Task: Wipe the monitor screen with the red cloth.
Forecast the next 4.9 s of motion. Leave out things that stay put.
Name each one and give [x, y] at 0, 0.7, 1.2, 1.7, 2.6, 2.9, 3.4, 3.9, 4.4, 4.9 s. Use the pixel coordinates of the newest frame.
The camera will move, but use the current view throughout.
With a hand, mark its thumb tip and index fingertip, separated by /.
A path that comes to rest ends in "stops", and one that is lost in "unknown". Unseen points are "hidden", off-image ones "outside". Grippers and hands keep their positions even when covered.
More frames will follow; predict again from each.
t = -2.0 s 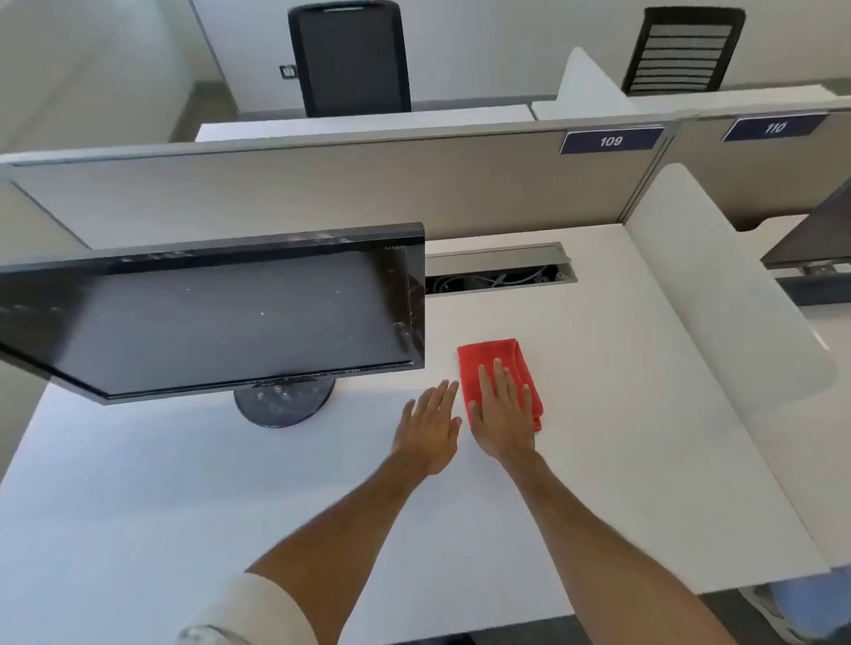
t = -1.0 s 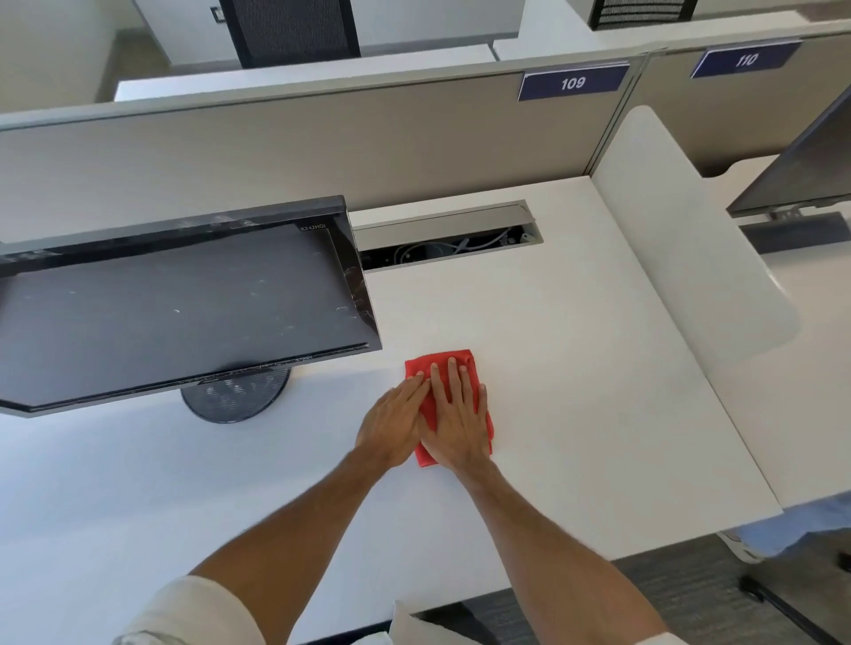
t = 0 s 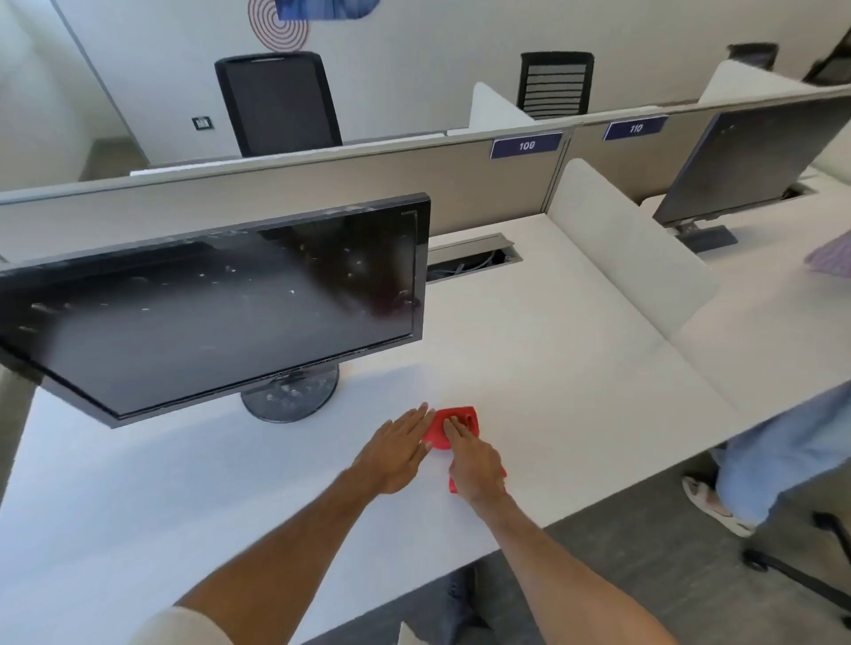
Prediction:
red cloth: [456, 439] [224, 395] outside outside [88, 269] [48, 245] [124, 260] [59, 273] [230, 246] [124, 262]
left hand: [426, 441]/[430, 409] [187, 425]/[181, 374] outside outside outside outside outside outside outside [12, 288]/[18, 251]
right hand: [458, 451]/[451, 416] [220, 421]/[225, 374] [75, 339]/outside outside [82, 305]/[46, 251] [35, 288]/outside [114, 299]/[88, 248] [50, 318]/[8, 255] [211, 282]/[193, 229] [130, 307]/[80, 237]

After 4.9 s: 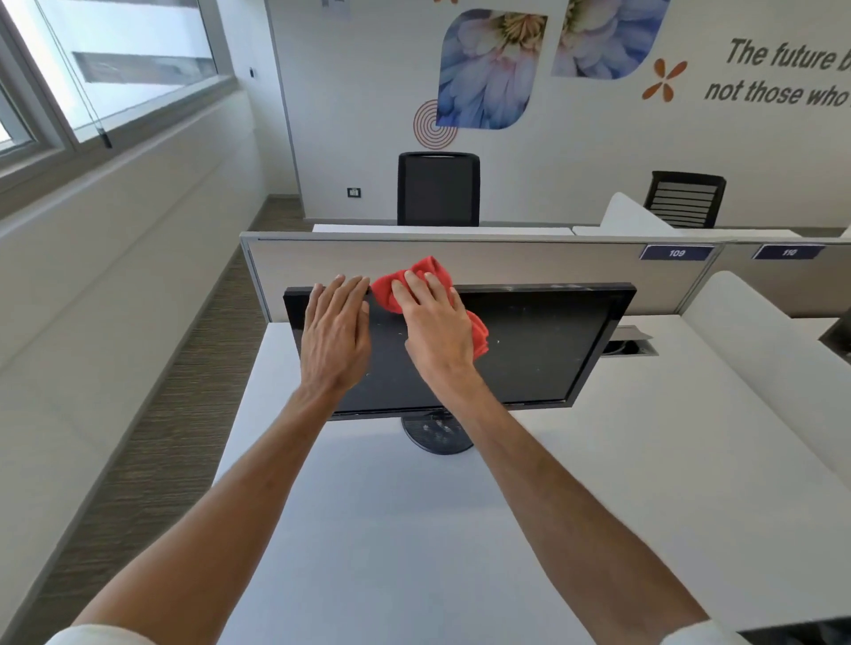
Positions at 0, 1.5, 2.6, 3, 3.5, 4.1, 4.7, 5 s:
red cloth: [425, 298] [602, 272] [571, 272] [603, 291] [514, 300] [580, 297] [378, 297] [338, 301]
left hand: [356, 303]/[358, 279] [405, 303]/[400, 279] [409, 304]/[400, 276] [407, 304]/[403, 277] [405, 304]/[400, 279] [385, 309]/[383, 278] [273, 303]/[283, 280] [267, 307]/[284, 286]
right hand: [416, 330]/[408, 277] [590, 299]/[591, 253] [578, 317]/[566, 266] [600, 332]/[600, 283] [506, 332]/[493, 281] [567, 324]/[581, 270] [384, 319]/[368, 281] [347, 323]/[310, 298]

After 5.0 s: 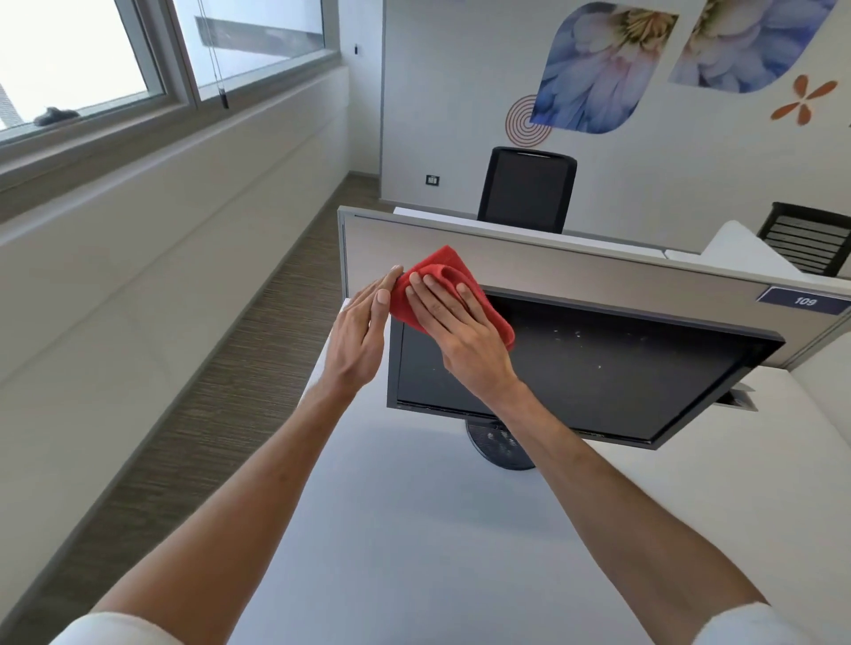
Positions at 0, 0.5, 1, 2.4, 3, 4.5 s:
red cloth: [448, 294] [439, 325] [427, 389] [457, 329] [458, 358] [476, 331]
left hand: [380, 289]/[397, 269] [374, 284]/[395, 268] [370, 284]/[391, 267] [407, 286]/[419, 269] stops
right hand: [451, 318]/[422, 287] [437, 344]/[406, 319] [422, 416]/[387, 390] [459, 353]/[418, 322] [455, 374]/[412, 348] [478, 352]/[457, 312]

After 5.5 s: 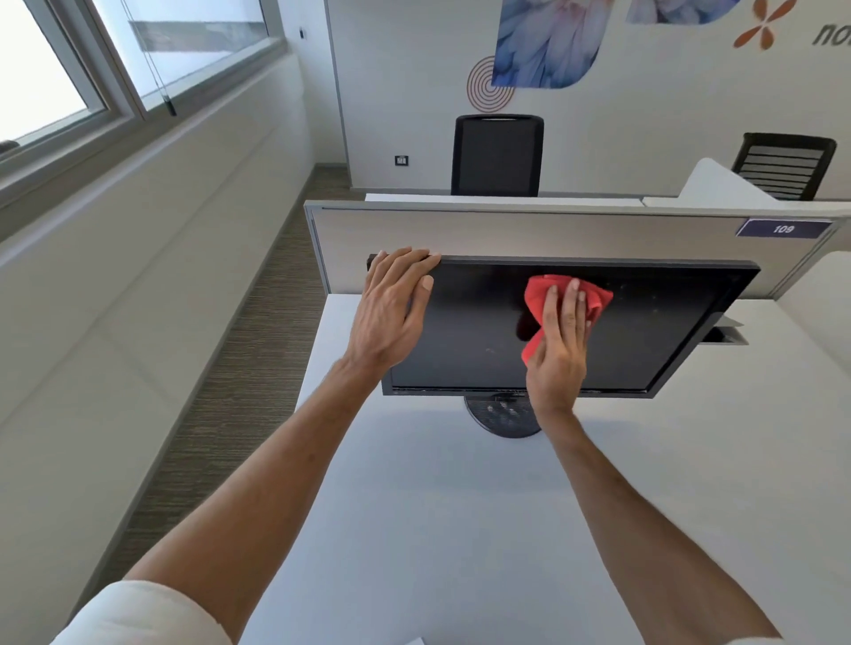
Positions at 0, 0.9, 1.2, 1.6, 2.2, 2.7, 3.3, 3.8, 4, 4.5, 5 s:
red cloth: [564, 309] [521, 313] [607, 314] [585, 310] [598, 312] [693, 312] [579, 322] [618, 307] [568, 315] [471, 314] [485, 367]
left hand: [421, 275]/[431, 255] [421, 278]/[430, 261] [427, 279]/[430, 262] [486, 275]/[487, 254] [484, 280]/[485, 258] [488, 283]/[487, 258] [489, 281]/[486, 258] [475, 281]/[478, 251] [452, 282]/[462, 254] [401, 278]/[411, 254] [396, 275]/[405, 253]
right hand: [552, 333]/[561, 291] [525, 341]/[512, 291] [594, 338]/[613, 291] [570, 339]/[588, 287] [594, 344]/[590, 290] [675, 332]/[721, 291] [576, 358]/[581, 299] [582, 336]/[631, 288] [549, 347]/[562, 291] [471, 337]/[438, 301] [479, 385]/[435, 373]

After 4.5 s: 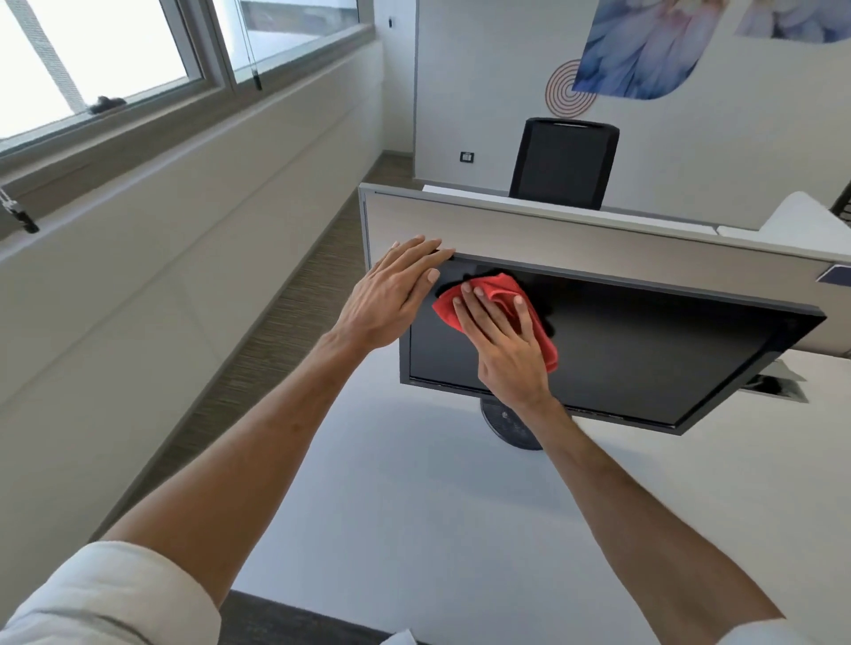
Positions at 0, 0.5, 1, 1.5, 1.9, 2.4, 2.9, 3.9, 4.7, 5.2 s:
red cloth: [496, 314] [503, 370] [493, 311] [552, 381] [516, 311] [563, 389] [574, 329] [582, 345] [593, 320] [562, 391]
left hand: [430, 267]/[445, 244] [426, 263]/[440, 243] [427, 267]/[441, 247] [429, 267]/[443, 246] [429, 269]/[442, 248] [435, 273]/[446, 249] [512, 283]/[511, 251] [520, 275]/[521, 251] [515, 290]/[522, 255] [517, 291]/[523, 256]
right hand: [493, 337]/[465, 296] [493, 387]/[452, 367] [494, 335]/[445, 312] [548, 397]/[501, 385] [523, 335]/[473, 305] [564, 410]/[517, 397] [571, 353]/[533, 323] [557, 360]/[588, 317] [586, 311]/[642, 315] [576, 378]/[610, 398]

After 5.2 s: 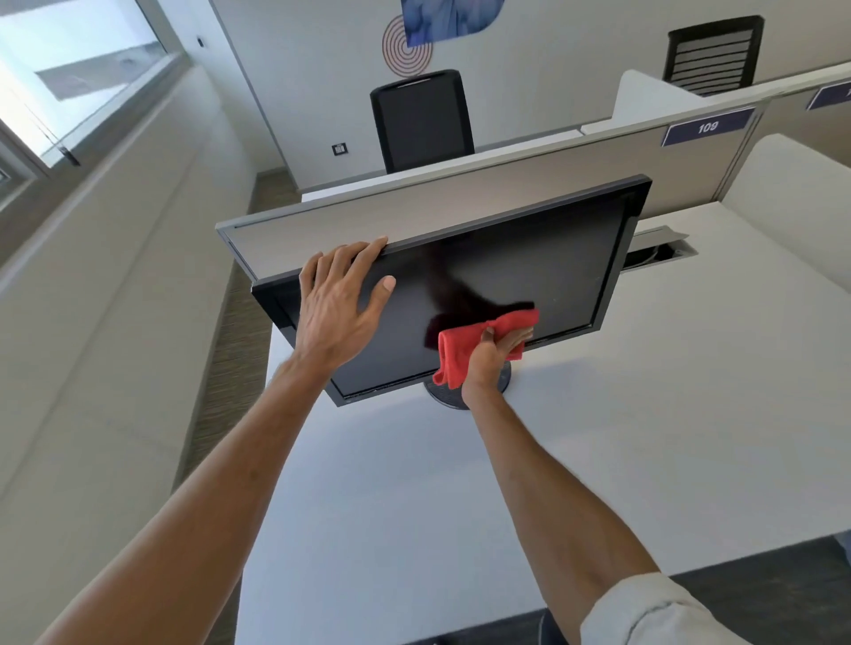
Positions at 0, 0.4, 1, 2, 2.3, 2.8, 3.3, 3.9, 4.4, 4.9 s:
red cloth: [481, 343] [500, 288] [511, 341] [506, 334] [525, 268] [542, 279] [550, 241] [547, 314] [563, 247] [564, 291]
left hand: [382, 276]/[374, 240] [395, 266]/[391, 233] [432, 261]/[433, 222] [434, 258]/[433, 224] [435, 259]/[433, 224] [441, 262]/[436, 228] [479, 248]/[476, 213] [472, 258]/[473, 217] stops
right hand: [488, 327]/[525, 329] [494, 273]/[554, 257] [520, 326]/[553, 323] [505, 330]/[540, 312] [513, 272]/[553, 246] [533, 280]/[574, 261] [543, 250]/[583, 217] [549, 303]/[579, 296] [552, 236]/[590, 219] [566, 286]/[595, 273]

